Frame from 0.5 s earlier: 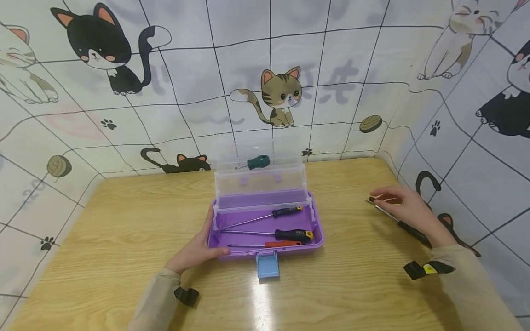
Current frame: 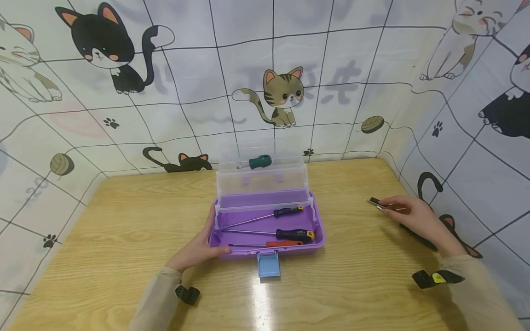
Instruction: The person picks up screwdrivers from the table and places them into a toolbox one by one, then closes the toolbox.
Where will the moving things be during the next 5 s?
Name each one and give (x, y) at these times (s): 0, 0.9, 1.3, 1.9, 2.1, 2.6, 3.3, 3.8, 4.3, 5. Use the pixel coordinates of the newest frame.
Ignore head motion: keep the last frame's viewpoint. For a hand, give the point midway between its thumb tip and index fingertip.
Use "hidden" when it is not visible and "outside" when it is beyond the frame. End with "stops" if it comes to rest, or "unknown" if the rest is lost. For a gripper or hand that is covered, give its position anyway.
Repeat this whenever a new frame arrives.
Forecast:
larger black-handled screwdriver: (402, 226) (402, 226) (402, 226) (403, 223) (402, 224) (400, 223) (389, 217) (377, 210) (370, 206) (360, 201)
right hand: (386, 207) (403, 218) (406, 221) (411, 226) (413, 228) (411, 228) (397, 221) (385, 213) (377, 208) (367, 202)

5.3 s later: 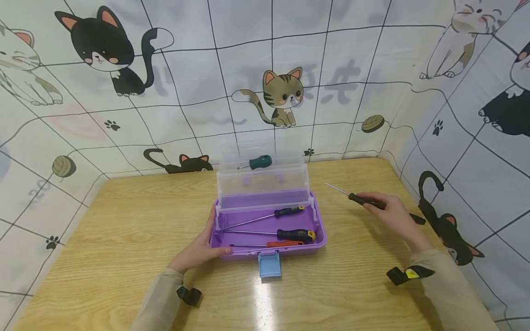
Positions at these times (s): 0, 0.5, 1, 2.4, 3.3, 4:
larger black-handled screwdriver: (355, 198) (347, 193) (339, 188) (324, 185) (308, 183) (291, 189)
right hand: (364, 199) (355, 195) (349, 191) (334, 186) (318, 184) (301, 189)

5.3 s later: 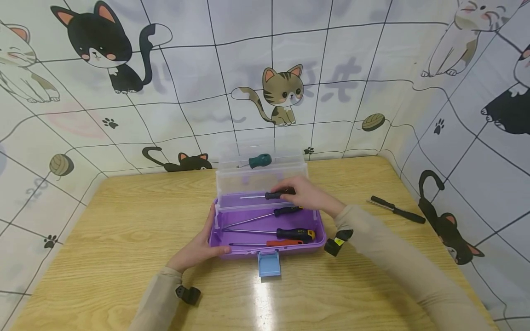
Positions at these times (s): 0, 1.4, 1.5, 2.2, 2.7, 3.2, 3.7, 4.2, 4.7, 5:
right hand: (279, 195) (303, 193) (306, 193) (320, 195) (331, 196) (340, 197) (348, 198) (355, 202) (364, 203) (373, 203)

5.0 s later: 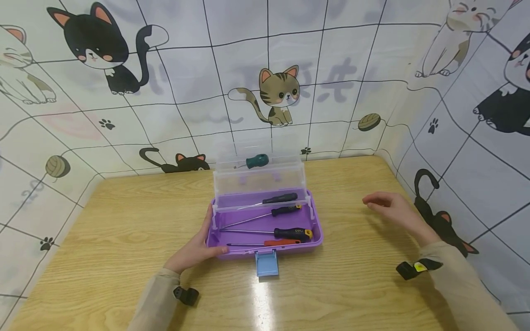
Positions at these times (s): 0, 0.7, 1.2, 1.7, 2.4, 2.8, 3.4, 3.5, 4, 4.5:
slim black-handled screwdriver: (400, 212) (400, 212) (400, 212) (392, 210) (390, 210) (391, 211) (391, 212) (389, 211) (384, 209) (378, 207)
right hand: (369, 202) (385, 202) (395, 202) (400, 204) (401, 210) (401, 213) (402, 211) (401, 211) (398, 208) (391, 206)

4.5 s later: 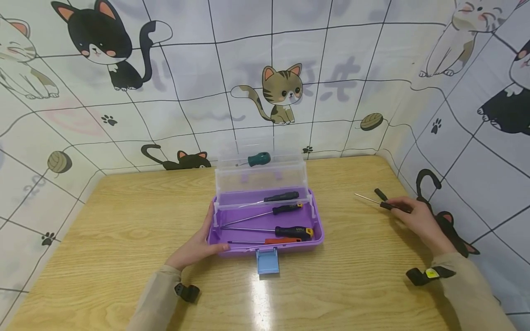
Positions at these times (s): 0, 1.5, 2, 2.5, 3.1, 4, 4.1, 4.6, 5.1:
slim black-handled screwdriver: (384, 205) (366, 195) (362, 191) (355, 185) (344, 181) (327, 178) (324, 178) (313, 178) (299, 178)
right hand: (393, 206) (373, 195) (370, 190) (363, 184) (351, 181) (334, 178) (332, 178) (321, 177) (307, 177)

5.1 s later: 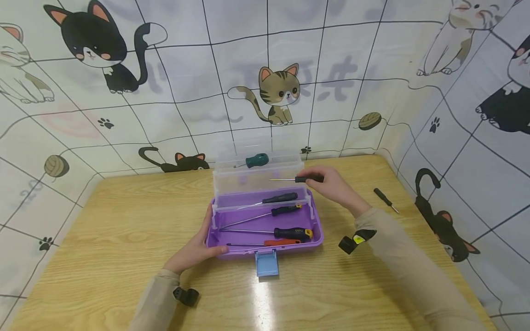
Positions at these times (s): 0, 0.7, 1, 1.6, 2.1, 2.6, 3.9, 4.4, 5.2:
slim black-handled screwdriver: (297, 179) (282, 183) (278, 184) (273, 193) stops
right hand: (305, 178) (291, 182) (286, 182) (281, 185) (292, 184) (309, 185) (341, 184) (354, 183) (364, 184)

